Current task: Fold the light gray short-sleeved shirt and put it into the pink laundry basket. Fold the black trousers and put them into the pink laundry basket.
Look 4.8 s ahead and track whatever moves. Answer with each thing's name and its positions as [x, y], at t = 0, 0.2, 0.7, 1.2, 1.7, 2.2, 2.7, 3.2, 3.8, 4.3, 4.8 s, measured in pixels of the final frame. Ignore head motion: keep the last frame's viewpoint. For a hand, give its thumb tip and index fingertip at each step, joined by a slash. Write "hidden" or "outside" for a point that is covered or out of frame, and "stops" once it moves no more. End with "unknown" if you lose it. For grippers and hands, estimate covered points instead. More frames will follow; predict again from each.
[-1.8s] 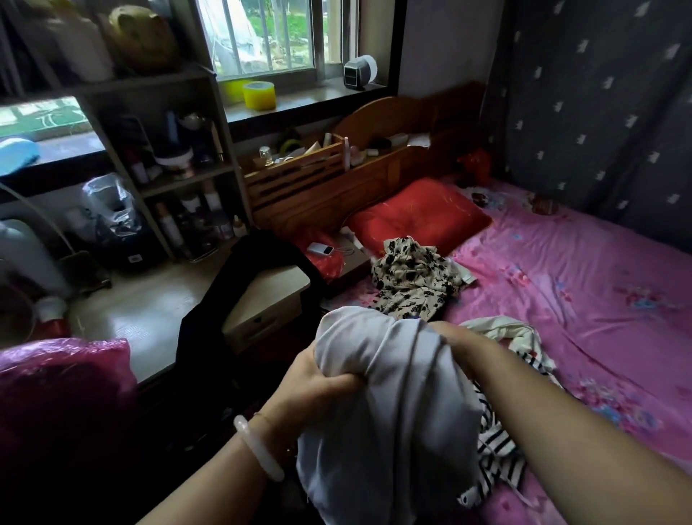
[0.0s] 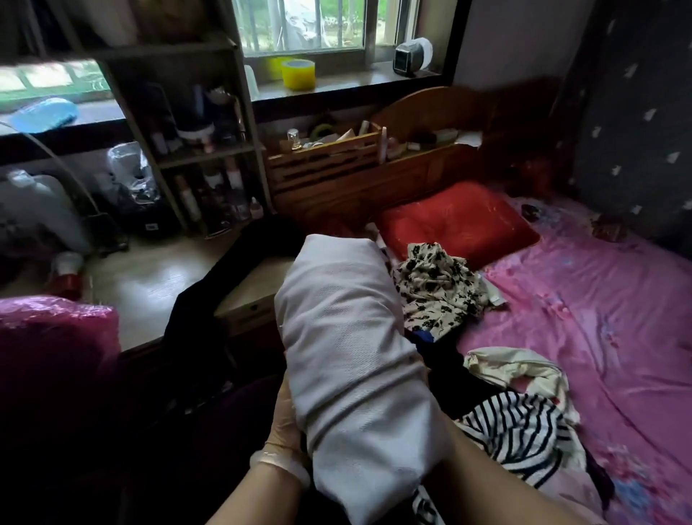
light gray shirt: hidden hidden [325, 383] [287, 419] [286, 432] stops
black trousers: [222, 279] [222, 279] [222, 279] [222, 279] [222, 279] [222, 279] [229, 266] [296, 283] [378, 349] [429, 394] [432, 421]

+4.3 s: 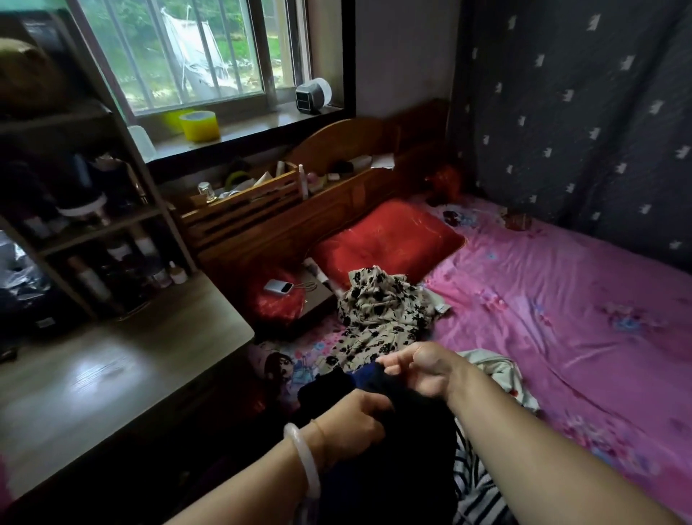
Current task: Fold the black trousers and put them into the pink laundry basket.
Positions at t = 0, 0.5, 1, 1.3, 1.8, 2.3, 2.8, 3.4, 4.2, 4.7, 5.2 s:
black trousers: [395, 449] [403, 481] [382, 464] [362, 467] [364, 467] [371, 408] [350, 441] [335, 422] [319, 392] [309, 308] [287, 408]
left hand: [373, 435]/[400, 430] [383, 450]/[422, 436] [314, 381]/[362, 404] [341, 448]/[348, 438] [354, 440]/[382, 419] [340, 416]/[347, 391] [306, 402]/[350, 381] [239, 333]/[283, 315] [287, 272]/[301, 274] [266, 375]/[256, 306] [248, 347]/[260, 330]
right hand: [392, 367]/[384, 366] [414, 404]/[385, 370] [405, 460]/[392, 415] [420, 467]/[410, 447] [376, 431]/[358, 376] [402, 359]/[371, 342] [379, 419]/[349, 326] [379, 360]/[367, 337] [293, 304]/[288, 278] [313, 245]/[292, 160] [339, 240]/[284, 271]

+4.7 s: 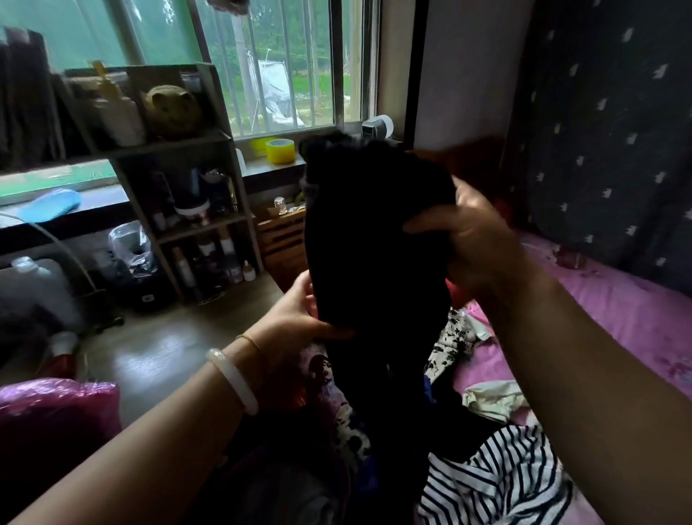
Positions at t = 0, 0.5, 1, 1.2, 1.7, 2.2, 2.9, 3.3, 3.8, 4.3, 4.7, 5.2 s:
black trousers: [378, 292] [356, 364] [346, 369] [363, 359] [380, 350] [387, 357] [345, 397] [358, 376] [359, 372] [359, 371] [353, 364] [328, 383]
left hand: [347, 333]/[342, 283] [347, 301]/[354, 292] [323, 271]/[321, 253] [332, 312]/[330, 329] [344, 322]/[335, 341] [302, 300]/[302, 294] [298, 294]/[305, 295] [290, 313]/[293, 305] [288, 310]/[261, 268] [304, 348]/[307, 305] [306, 307]/[301, 296] [295, 300]/[288, 288]
right hand: [401, 234]/[397, 177] [421, 232]/[372, 255] [389, 289]/[370, 285] [393, 276]/[379, 271] [414, 267]/[396, 267] [458, 244]/[437, 251] [394, 357]/[373, 354] [384, 317]/[367, 327] [393, 301]/[394, 303] [406, 321]/[398, 284] [408, 310]/[416, 309] [380, 327]/[382, 326]

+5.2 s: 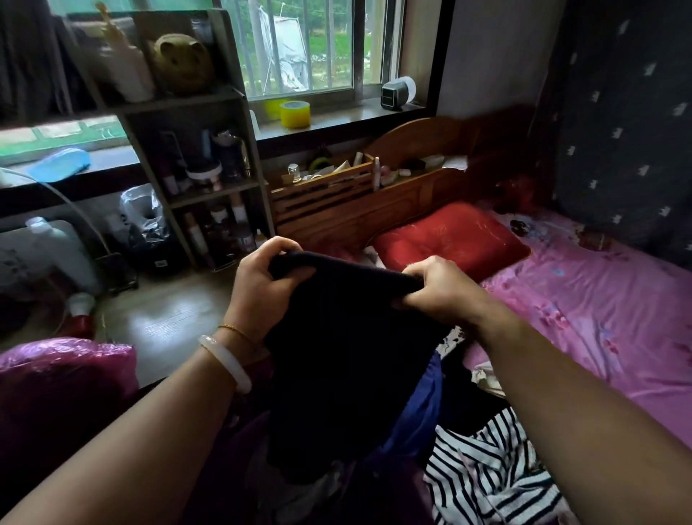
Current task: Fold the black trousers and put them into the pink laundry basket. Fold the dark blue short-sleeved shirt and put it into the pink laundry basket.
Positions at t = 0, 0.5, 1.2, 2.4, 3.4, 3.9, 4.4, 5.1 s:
black trousers: [346, 357] [366, 311] [353, 399] [273, 416] [312, 420] [312, 420] hidden hidden
dark blue shirt: [416, 417] [416, 417] [416, 417] [416, 417] [416, 417] [403, 398] [405, 376] [392, 373]
left hand: [313, 270]/[306, 258] [315, 325]/[306, 316] [331, 334]/[332, 336] [240, 398]/[254, 374] [313, 393]/[322, 381] [378, 411]/[382, 398] [409, 322]/[403, 346] [365, 339]/[376, 331]
right hand: [401, 302]/[403, 301] [381, 248]/[369, 238] [392, 326]/[383, 344] [305, 385]/[286, 366] [380, 403]/[373, 389] [406, 403]/[407, 406] [427, 319]/[406, 323] [435, 297]/[420, 307]

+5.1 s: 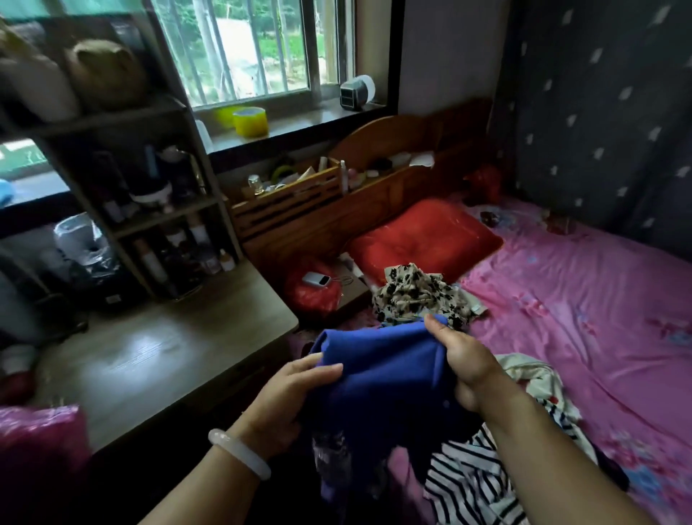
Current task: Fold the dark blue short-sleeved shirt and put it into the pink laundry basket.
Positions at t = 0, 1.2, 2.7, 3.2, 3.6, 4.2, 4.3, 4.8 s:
dark blue shirt: [381, 395] [336, 417] [350, 433] [359, 413] [350, 426] [355, 413] [354, 415] [354, 434]
left hand: [346, 378]/[358, 364] [289, 396]/[314, 373] [297, 352]/[320, 361] [337, 383]/[361, 405] [307, 371]/[312, 361] [317, 353]/[328, 354] [322, 353]/[336, 351] [307, 369]/[315, 357]
right hand: [419, 316]/[404, 328] [371, 366]/[372, 365] [338, 385]/[336, 396] [353, 362]/[331, 378] [359, 380]/[335, 361] [371, 394]/[371, 400] [374, 399]/[356, 408] [399, 369]/[381, 332]

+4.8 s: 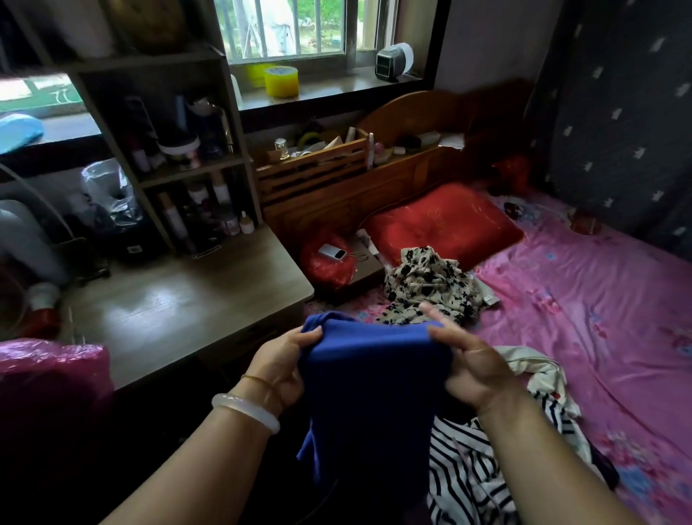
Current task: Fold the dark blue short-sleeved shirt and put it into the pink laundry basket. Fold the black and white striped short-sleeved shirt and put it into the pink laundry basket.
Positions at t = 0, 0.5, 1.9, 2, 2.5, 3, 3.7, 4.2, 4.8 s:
dark blue shirt: [373, 401] [369, 381] [348, 322] [357, 344] [344, 411] [304, 415] [267, 412] [286, 427] hidden
left hand: [330, 335]/[337, 325] [329, 337]/[335, 325] [306, 311]/[307, 308] [323, 336]/[331, 335] [313, 362]/[319, 365] [268, 423]/[272, 369] [228, 388]/[218, 391] [272, 390]/[265, 384] [418, 405]/[419, 396]
right hand: [429, 343]/[406, 307] [411, 338]/[409, 287] [412, 244]/[394, 255] [398, 265]/[382, 276] [373, 366]/[371, 365] [356, 401]/[333, 367] [305, 365]/[325, 376] [343, 405]/[353, 398] [442, 406]/[442, 399]

